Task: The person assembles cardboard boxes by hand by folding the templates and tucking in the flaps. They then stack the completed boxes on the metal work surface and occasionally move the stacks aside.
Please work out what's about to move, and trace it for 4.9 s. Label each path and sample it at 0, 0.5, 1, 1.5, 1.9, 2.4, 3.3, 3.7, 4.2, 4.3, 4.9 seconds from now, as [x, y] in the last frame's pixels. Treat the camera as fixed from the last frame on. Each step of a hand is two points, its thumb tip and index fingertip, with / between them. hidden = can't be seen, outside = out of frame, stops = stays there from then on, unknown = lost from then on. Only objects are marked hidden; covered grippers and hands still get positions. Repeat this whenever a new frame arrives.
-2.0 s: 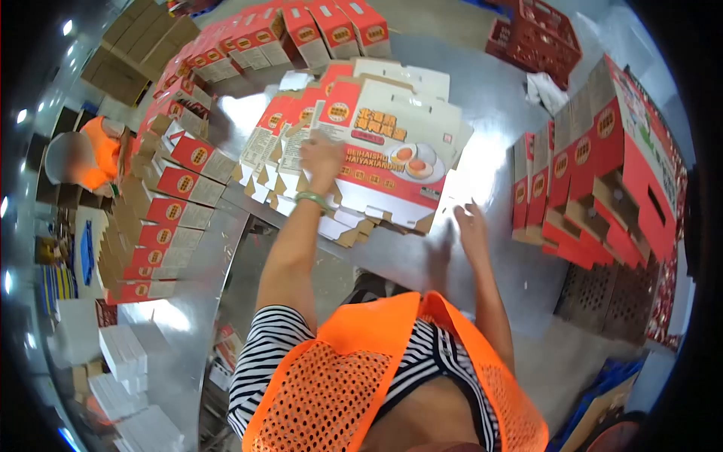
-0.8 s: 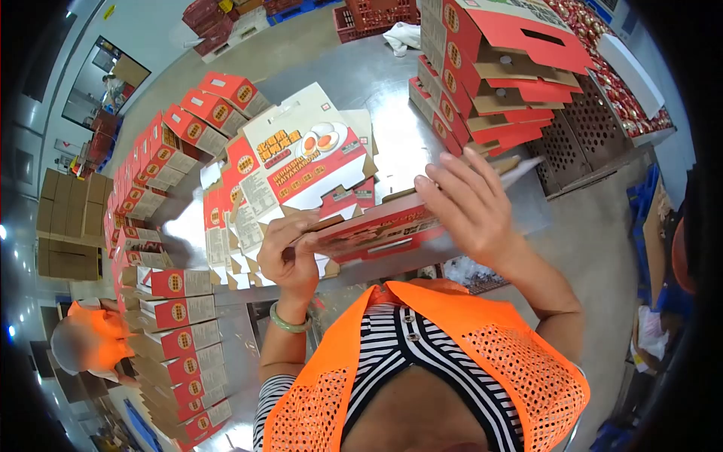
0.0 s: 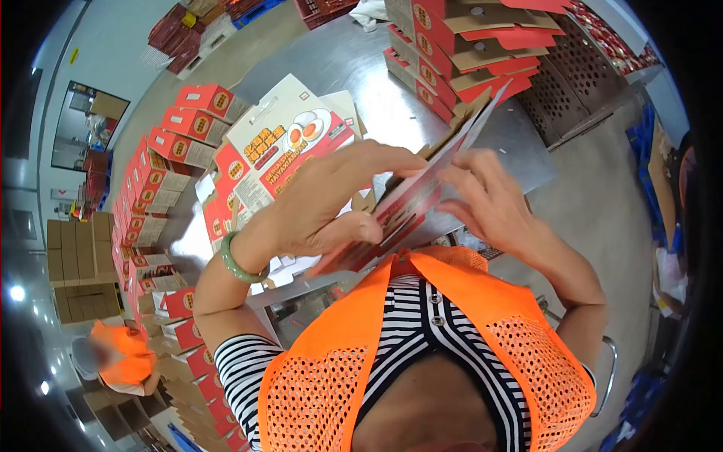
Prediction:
red and white printed cardboard box: [416, 198] [384, 219] [418, 203] [419, 191] [434, 177] [429, 178] [444, 186] [443, 185] [436, 186] [412, 176] outside
left hand: [389, 249]/[415, 161] [359, 248]/[408, 223] [339, 251]/[315, 218] [343, 241]/[340, 210] [386, 237]/[367, 224] [376, 219]/[369, 218] [377, 214]/[370, 210] [394, 212]/[383, 176] [383, 255]/[326, 189] [335, 226]/[305, 200] unknown
right hand: [447, 213]/[440, 182] [432, 213]/[432, 202] [490, 220]/[503, 211] [493, 215]/[494, 194] [496, 187]/[491, 177] [492, 168]/[483, 133] [499, 161]/[481, 155] [489, 185]/[469, 151] [541, 163]/[496, 138] [490, 208]/[488, 147] unknown

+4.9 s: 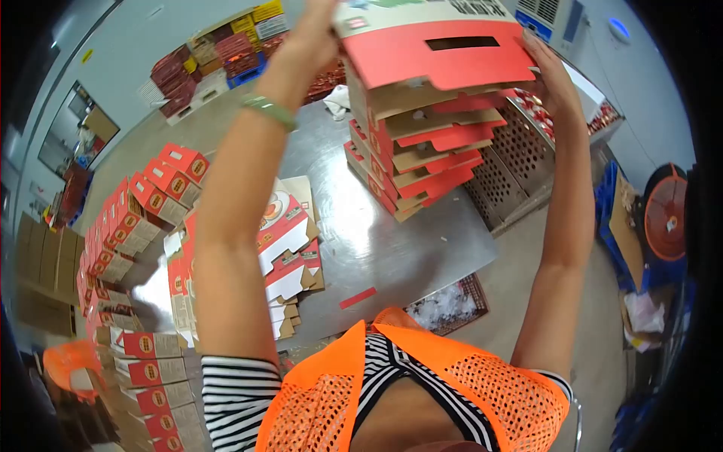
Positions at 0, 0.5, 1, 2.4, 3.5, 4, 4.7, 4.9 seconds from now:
red and white printed cardboard box: [435, 40] [438, 96] stops
red and white printed cardboard box: [277, 226] [277, 226] [238, 231] [360, 269] [359, 262] [335, 238] [368, 257] [373, 254]
left hand: outside [279, 221]/[259, 205] [238, 283]/[216, 268] [342, 302]/[352, 263] [311, 300]/[303, 273] [292, 279]/[282, 267] [309, 315]/[301, 307] [315, 314]/[300, 306]
right hand: [527, 38]/[515, 37] [417, 176]/[413, 164] [317, 214]/[322, 209] [387, 262]/[390, 249] [422, 267]/[433, 266] [401, 268]/[390, 227] [435, 278]/[418, 230] [444, 256]/[434, 222]

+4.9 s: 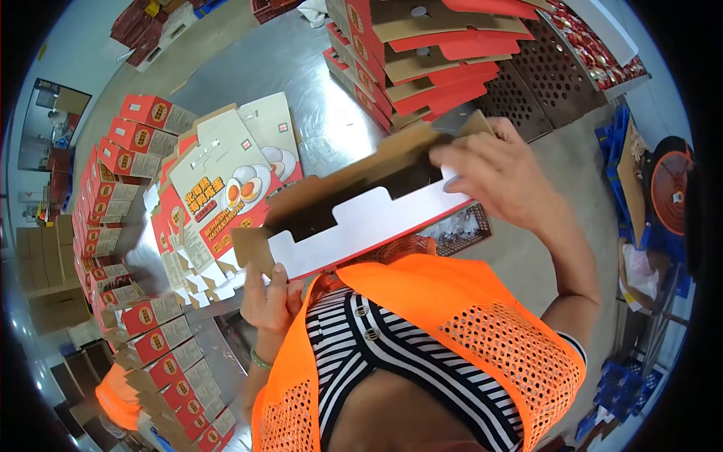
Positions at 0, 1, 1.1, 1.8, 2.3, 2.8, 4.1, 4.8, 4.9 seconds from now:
red and white printed cardboard box: [361, 206] [375, 195] [380, 205] [366, 200] [377, 200] [295, 17] hidden hidden hidden
stack of assembled red cardboard boxes: [424, 59] [424, 59] [424, 59] [424, 59] [424, 59] hidden outside outside outside
left hand: [296, 274]/[279, 265] [301, 230]/[285, 200] [309, 231]/[292, 202] [311, 228]/[292, 197] [271, 226]/[260, 188] [162, 220]/[161, 193] outside outside outside
right hand: [457, 201]/[446, 157] [467, 153]/[446, 122] [450, 176]/[435, 136] [426, 175]/[403, 140] [476, 182]/[436, 127] [563, 206]/outside [449, 124]/[439, 116] [438, 82]/[422, 72] [435, 85]/[418, 75]

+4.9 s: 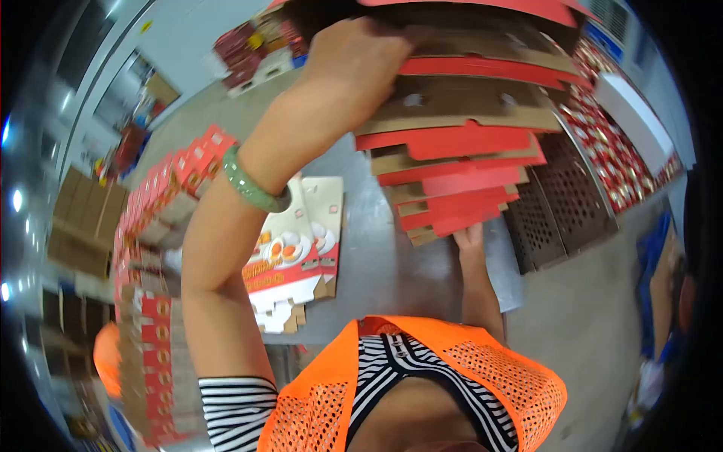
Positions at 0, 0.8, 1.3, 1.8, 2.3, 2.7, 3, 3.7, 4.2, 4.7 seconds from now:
stack of assembled red cardboard boxes: [452, 113] outside hidden outside outside outside outside outside outside outside
right hand: [472, 201]/[459, 188] [167, 321]/[155, 322] [141, 436]/[139, 434] outside outside outside outside outside [388, 278]/[389, 274] [313, 249]/[319, 233]

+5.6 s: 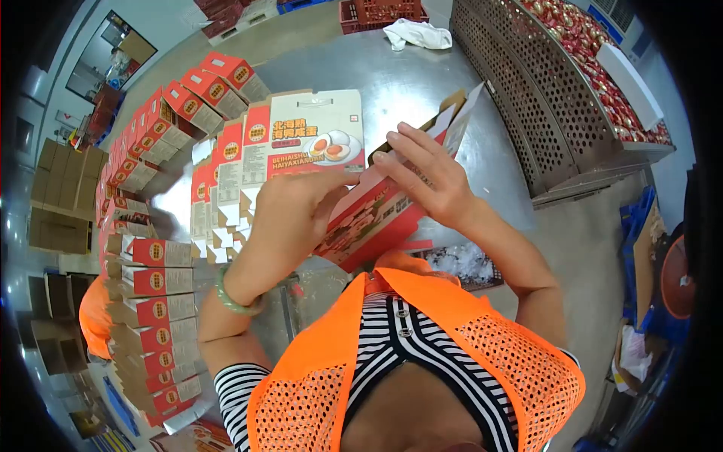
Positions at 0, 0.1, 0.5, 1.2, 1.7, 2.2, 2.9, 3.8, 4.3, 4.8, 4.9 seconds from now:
red and white printed cardboard box: [384, 198] [389, 203] [440, 216] [397, 136] [400, 137] [393, 117] [407, 138] [399, 133] [398, 136] [401, 146] [399, 117]
left hand: [331, 193]/[350, 176] [335, 197]/[360, 179] [413, 287]/[375, 243] [341, 239]/[393, 165] [342, 172]/[347, 142] [341, 177]/[336, 157] [353, 173]/[344, 178] [340, 155]/[329, 151] [356, 163]/[351, 124] [362, 184]/[325, 143] [340, 148]/[326, 132]
right hand: [396, 178]/[383, 157] [410, 194]/[400, 174] [451, 219]/[443, 211] [444, 152]/[449, 142] [450, 149]/[432, 128] [458, 117]/[449, 82] [473, 135]/[473, 111] [454, 123]/[440, 108] [446, 131]/[434, 112] [496, 126]/[466, 126] [521, 106]/[503, 94]

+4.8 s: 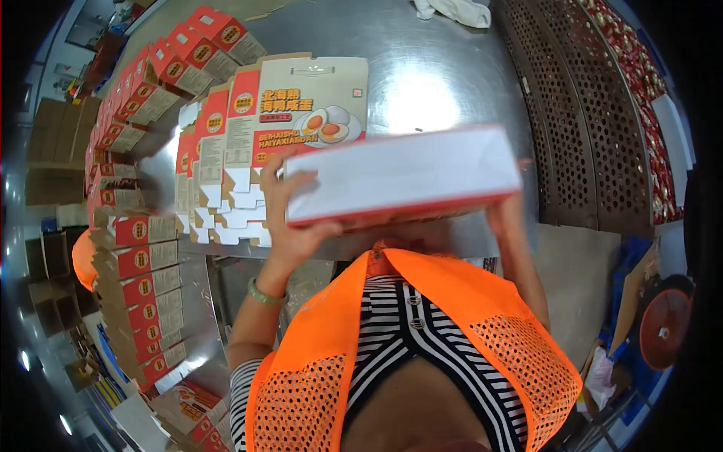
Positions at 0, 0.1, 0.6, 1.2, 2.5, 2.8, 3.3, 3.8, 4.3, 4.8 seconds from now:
red and white printed cardboard box: [401, 181] [404, 153] [524, 157] [539, 147] [475, 131] stops
red and white printed cardboard box: [297, 113] [297, 113] [297, 113] [302, 123] [359, 260] [357, 276] [308, 270] [225, 409] [245, 367] [288, 315]
left hand: [344, 221]/[305, 159] [322, 169]/[310, 138] [418, 187]/[411, 182] [245, 169]/[226, 170] [232, 238]/[261, 212] [254, 259]/[237, 238] [247, 273]/[233, 260] [324, 271]/[352, 242] [298, 258]/[304, 258] [271, 308]/[253, 219]
right hand: [527, 158]/[490, 141] [568, 158]/[548, 126] [582, 172]/[591, 162] [551, 137]/[580, 116] [494, 167]/[516, 137] [467, 174]/[478, 137] [381, 190]/[366, 163] [394, 202]/[377, 186] [395, 209]/[392, 206] [447, 227]/[456, 215]

